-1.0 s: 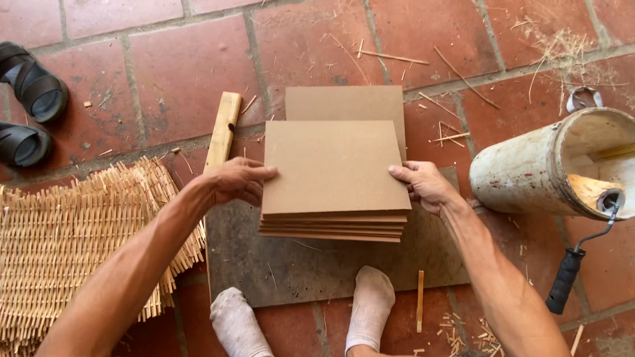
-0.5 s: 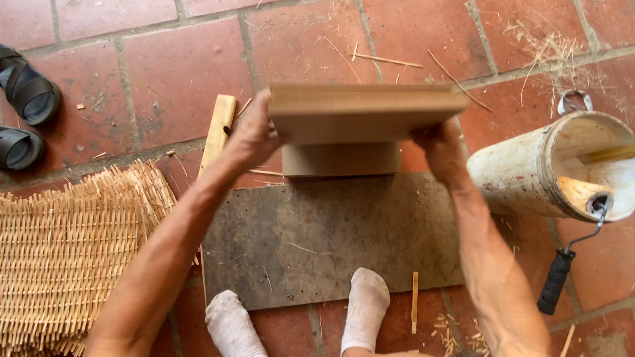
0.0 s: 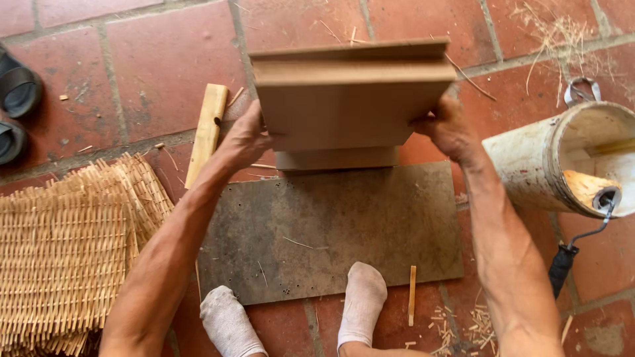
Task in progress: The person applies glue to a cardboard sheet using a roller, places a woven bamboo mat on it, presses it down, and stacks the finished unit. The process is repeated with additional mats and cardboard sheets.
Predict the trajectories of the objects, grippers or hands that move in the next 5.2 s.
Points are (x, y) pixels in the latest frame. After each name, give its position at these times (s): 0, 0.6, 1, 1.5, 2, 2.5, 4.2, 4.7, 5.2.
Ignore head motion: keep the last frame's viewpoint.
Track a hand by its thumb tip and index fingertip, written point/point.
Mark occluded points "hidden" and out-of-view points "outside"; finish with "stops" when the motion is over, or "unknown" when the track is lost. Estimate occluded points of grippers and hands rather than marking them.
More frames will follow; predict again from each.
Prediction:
bundle of brown cardboard sheets: (352, 97) (351, 117) (357, 109) (340, 105) (340, 115) (332, 111) stops
woven bamboo mat: (54, 266) (54, 266) (54, 266) (54, 266) (54, 266) (54, 266) (54, 266) (35, 235) (30, 252)
left hand: (287, 140)/(283, 107) (282, 148)/(278, 120) (284, 144)/(282, 105) (282, 136)/(279, 131) (286, 138)/(280, 147) (292, 180)/(265, 157) (10, 241)/outside outside outside
right hand: (409, 125)/(407, 105) (404, 139)/(403, 121) (405, 134)/(399, 116) (405, 121)/(401, 112) (405, 127)/(402, 123) (399, 179)/(402, 154) unknown

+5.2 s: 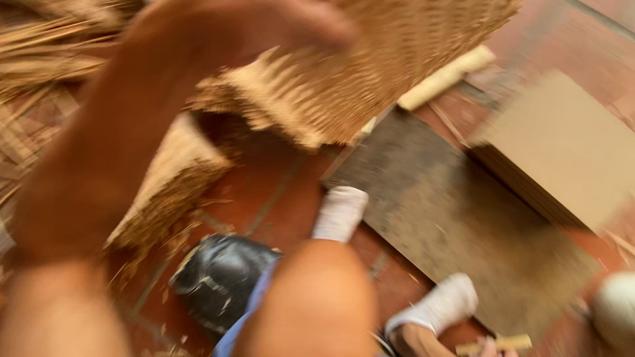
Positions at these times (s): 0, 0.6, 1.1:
woven bamboo mat: (377, 60) (408, 220) (407, 225)
small flat bamboo stick: hidden outside (548, 245)
left hand: (315, 50)/(332, 17) (359, 216)/(354, 188) (408, 286)/(437, 259)

